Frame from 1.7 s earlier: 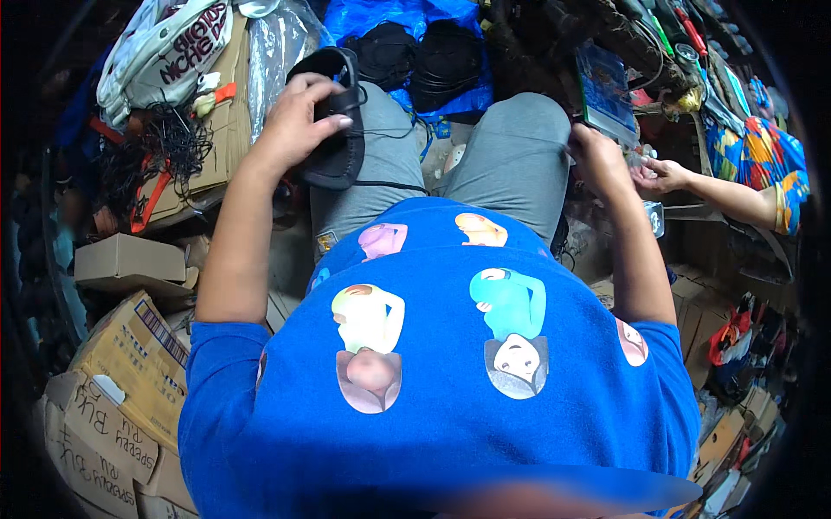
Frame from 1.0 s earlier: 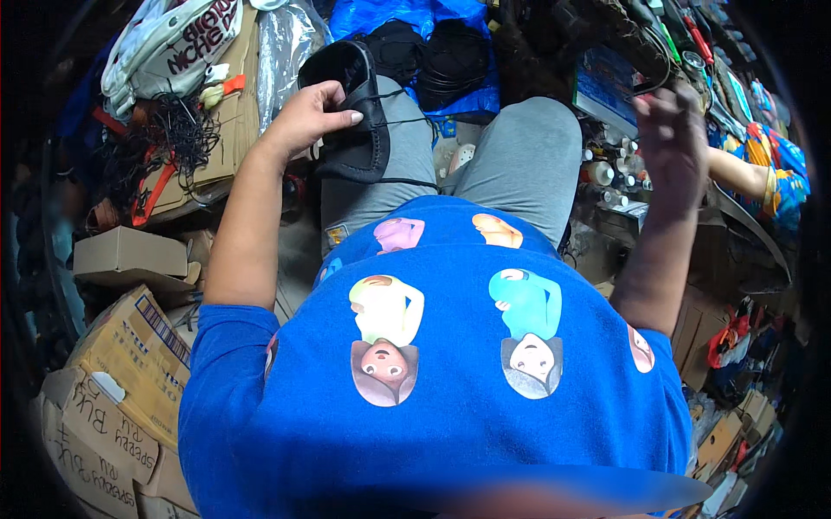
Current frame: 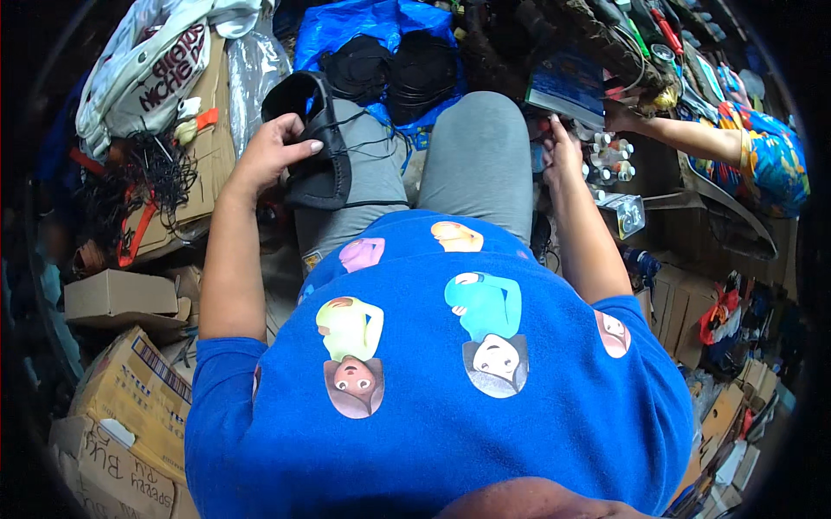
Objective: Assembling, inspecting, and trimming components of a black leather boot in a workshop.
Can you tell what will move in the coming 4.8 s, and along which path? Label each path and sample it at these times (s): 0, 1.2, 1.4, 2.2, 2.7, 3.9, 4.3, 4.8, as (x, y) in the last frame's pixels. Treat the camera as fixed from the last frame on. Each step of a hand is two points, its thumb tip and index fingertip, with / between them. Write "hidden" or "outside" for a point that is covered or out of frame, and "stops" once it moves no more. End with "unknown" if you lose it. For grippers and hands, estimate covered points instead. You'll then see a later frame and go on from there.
blue book: (566, 86) (647, 211) (539, 35) (110, 159) (111, 176) stops
left hand: (317, 148)/(298, 145) (325, 138)/(311, 134) (345, 142)/(334, 120) (346, 146)/(336, 124) (340, 142)/(332, 115) (318, 136)/(311, 135) (321, 138)/(316, 134) (334, 126)/(337, 123)
right hand: (553, 116)/(548, 126) (724, 241)/(719, 219) (701, 109)/(679, 85) (154, 108)/(149, 118) (193, 113)/(201, 106) (573, 115)/(568, 115) (525, 105)/(518, 117) (379, 145)/(376, 133)

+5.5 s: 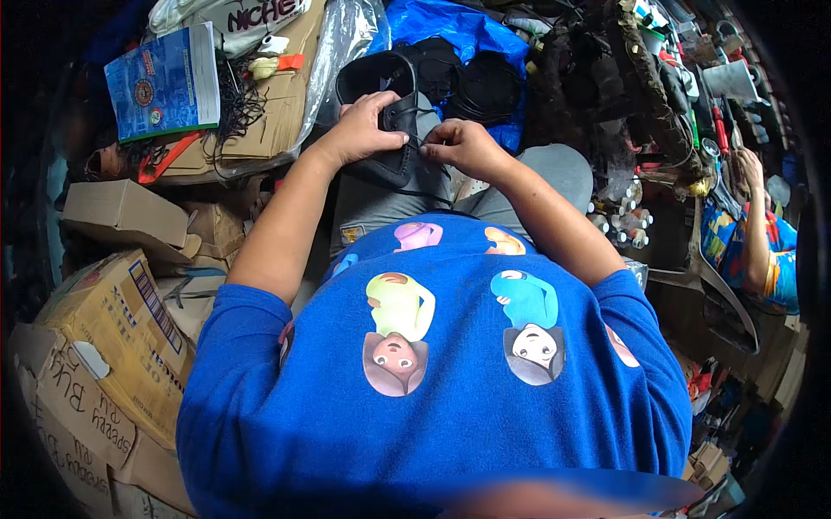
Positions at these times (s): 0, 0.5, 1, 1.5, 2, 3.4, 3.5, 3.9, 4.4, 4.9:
black leather boot: (384, 119) (384, 119) (384, 120) (384, 119) (389, 121) (399, 128) (398, 128) (400, 127) (398, 125) (389, 121)
needle with black thread: (421, 148) (547, 119) (496, 120) (424, 128) (426, 128) (446, 136) (446, 136) (441, 135) (435, 134) (429, 133)
left hand: (403, 139)/(394, 95) (399, 119)/(397, 114) (390, 122)/(374, 116) (393, 126)/(375, 118) (401, 126)/(401, 119) (415, 129)/(440, 120) (413, 130)/(440, 120) (411, 129)/(438, 122) (415, 125)/(439, 117) (422, 123)/(405, 121)
right hand: (424, 154)/(424, 151) (575, 118)/(574, 110) (543, 124)/(542, 105) (442, 140)/(428, 125) (445, 135)/(436, 125) (450, 139)/(446, 139) (450, 140)/(446, 139) (454, 139)/(450, 136) (438, 140)/(435, 134) (438, 138)/(433, 129)

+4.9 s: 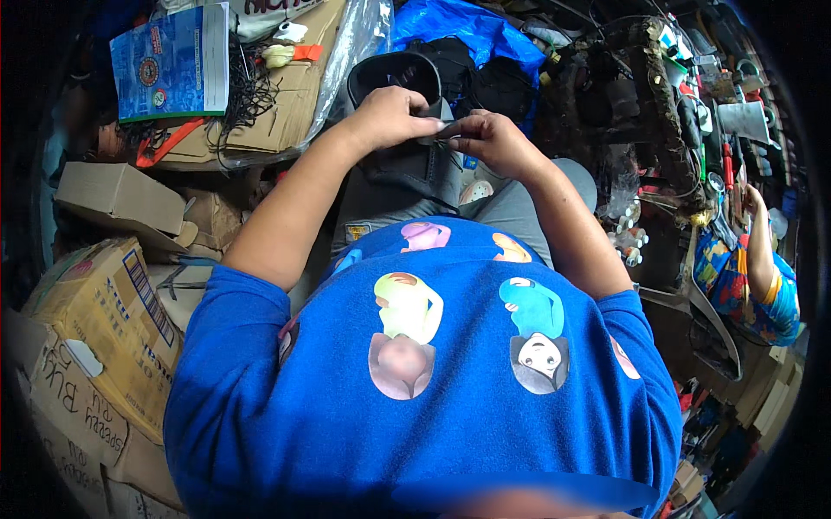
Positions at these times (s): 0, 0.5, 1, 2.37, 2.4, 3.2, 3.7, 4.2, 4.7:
needle with black thread: (441, 140) (441, 141) (437, 138) hidden hidden (462, 143) (463, 140) (398, 140) (322, 147)
left hand: (436, 129)/(418, 124) (419, 121)/(421, 126) (420, 125)/(420, 128) (435, 135)/(446, 126) (436, 136)/(447, 127) (437, 133)/(449, 123) (433, 132)/(441, 124) (407, 136)/(414, 119) (312, 155)/(316, 147)
right hand: (451, 146)/(446, 136) (457, 145)/(452, 136) (451, 146)/(446, 134) (464, 142)/(455, 139) (464, 143)/(455, 139) (462, 140)/(460, 138) (467, 142)/(467, 142) (440, 153)/(451, 93) (430, 147)/(435, 93)

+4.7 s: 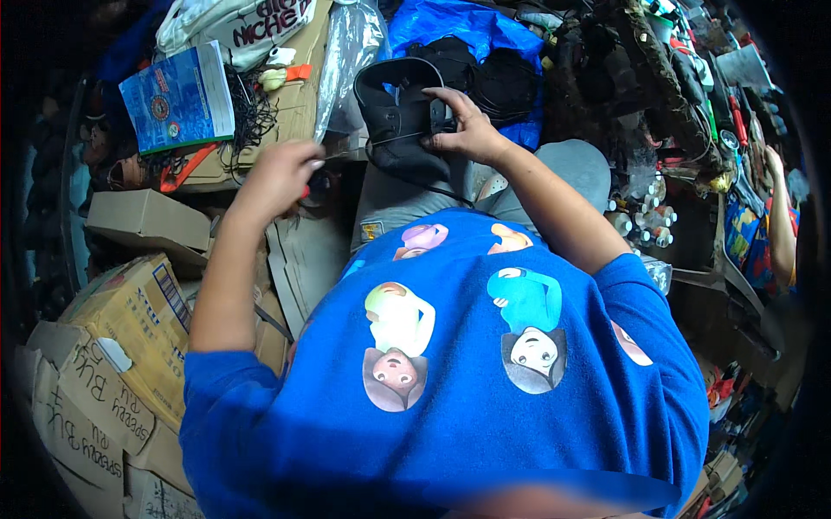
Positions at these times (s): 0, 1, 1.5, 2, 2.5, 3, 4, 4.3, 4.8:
black leather boot: (405, 122) (395, 133) (399, 129) (400, 128) (391, 127) (386, 127) (388, 126) (393, 127) (407, 131)
needle with black thread: (325, 157) (393, 116) (422, 128) (417, 128) (427, 132) (517, 83) (429, 137) (440, 135) (458, 132)
left hand: (316, 166)/(319, 158) (390, 118)/(399, 107) (407, 131)/(413, 123) (400, 132)/(408, 123) (412, 118)/(405, 110) (411, 132)/(407, 119) (403, 138)/(405, 123) (406, 141)/(408, 122) (428, 131)/(437, 121)
right hand: (431, 144)/(427, 91) (424, 131)/(425, 105) (455, 124)/(448, 106) (450, 124)/(441, 99) (429, 139)/(428, 124) (529, 69)/(521, 72) (441, 139)/(433, 129) (440, 136)/(436, 127) (461, 136)/(452, 133)

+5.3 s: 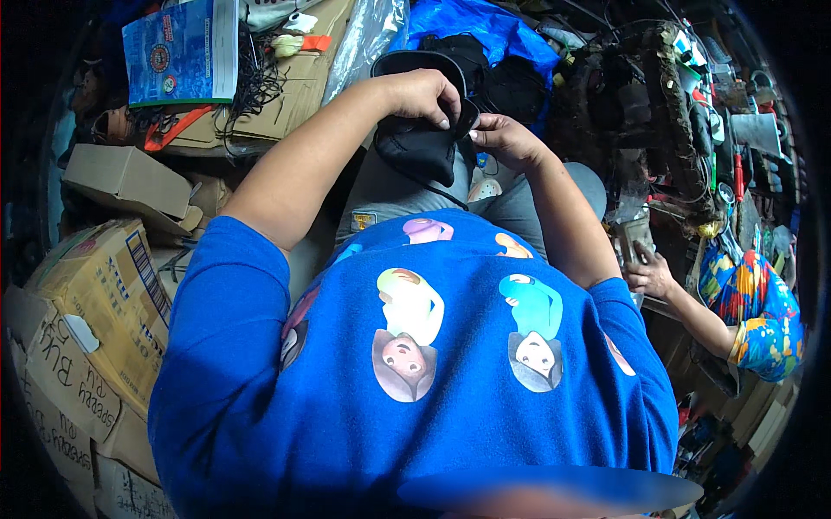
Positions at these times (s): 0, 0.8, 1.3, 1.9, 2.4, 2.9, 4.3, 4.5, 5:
black leather boot: (419, 123) (427, 119) (422, 111) (431, 114) (404, 104) (401, 102) (397, 104) (394, 103) (406, 106)
blue-handled scissors: hidden hidden hidden hidden hidden hidden (606, 267) (565, 280) (549, 283)
left hand: (442, 128)/(453, 121) (423, 122)/(427, 109) (338, 128)/(342, 115) (333, 59)/(339, 37) (433, 183)/(431, 157) (431, 182)/(428, 157) (428, 180)/(426, 159) (425, 176)/(422, 157) (435, 177)/(431, 163)
right hand: (469, 133)/(463, 132) (452, 154)/(460, 92) (437, 143)/(438, 93) (472, 150)/(493, 93) (603, 183)/(594, 177) (612, 187)/(603, 181) (626, 274)/(624, 272) (578, 287)/(576, 285) (557, 282)/(556, 280)

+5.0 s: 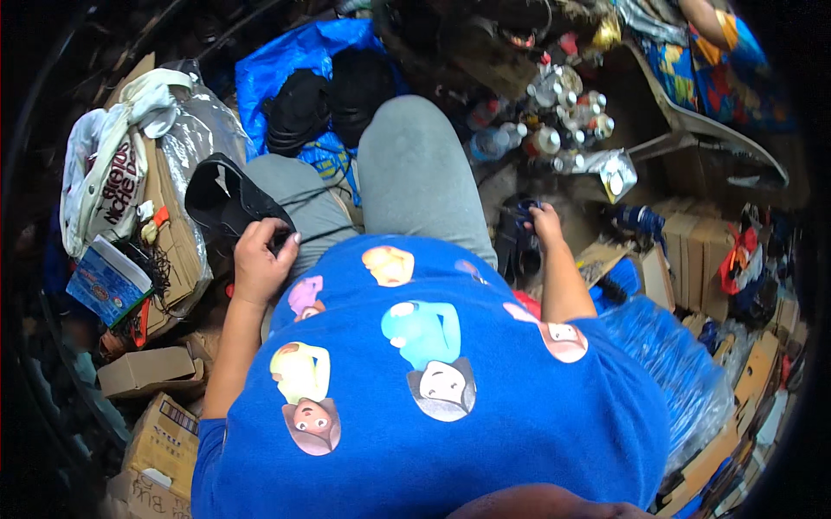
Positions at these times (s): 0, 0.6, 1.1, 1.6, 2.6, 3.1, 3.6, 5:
black leather boot: (236, 208) (237, 207) (230, 211) (253, 198) (221, 222) (255, 205) stops
blue-handled scissors: (522, 213) (575, 3) (369, 66) (171, 147) (148, 296) stops
needle with black thread: hidden hidden hidden hidden hidden hidden (308, 211) (288, 184)
left hand: (295, 236)/(285, 229) (301, 238)/(288, 229) (298, 243)/(284, 234) (314, 233)/(298, 222) (221, 243)/(230, 234) (125, 320)/(113, 300) (277, 205)/(259, 196) (265, 208)/(253, 201)
right hand: (529, 206)/(529, 203) (626, 28)/(622, 9) (407, 63)/(396, 62) (219, 107)/(209, 101) (238, 215)/(210, 191) (283, 217)/(235, 192) (309, 212)/(313, 206) (298, 182)/(290, 177)

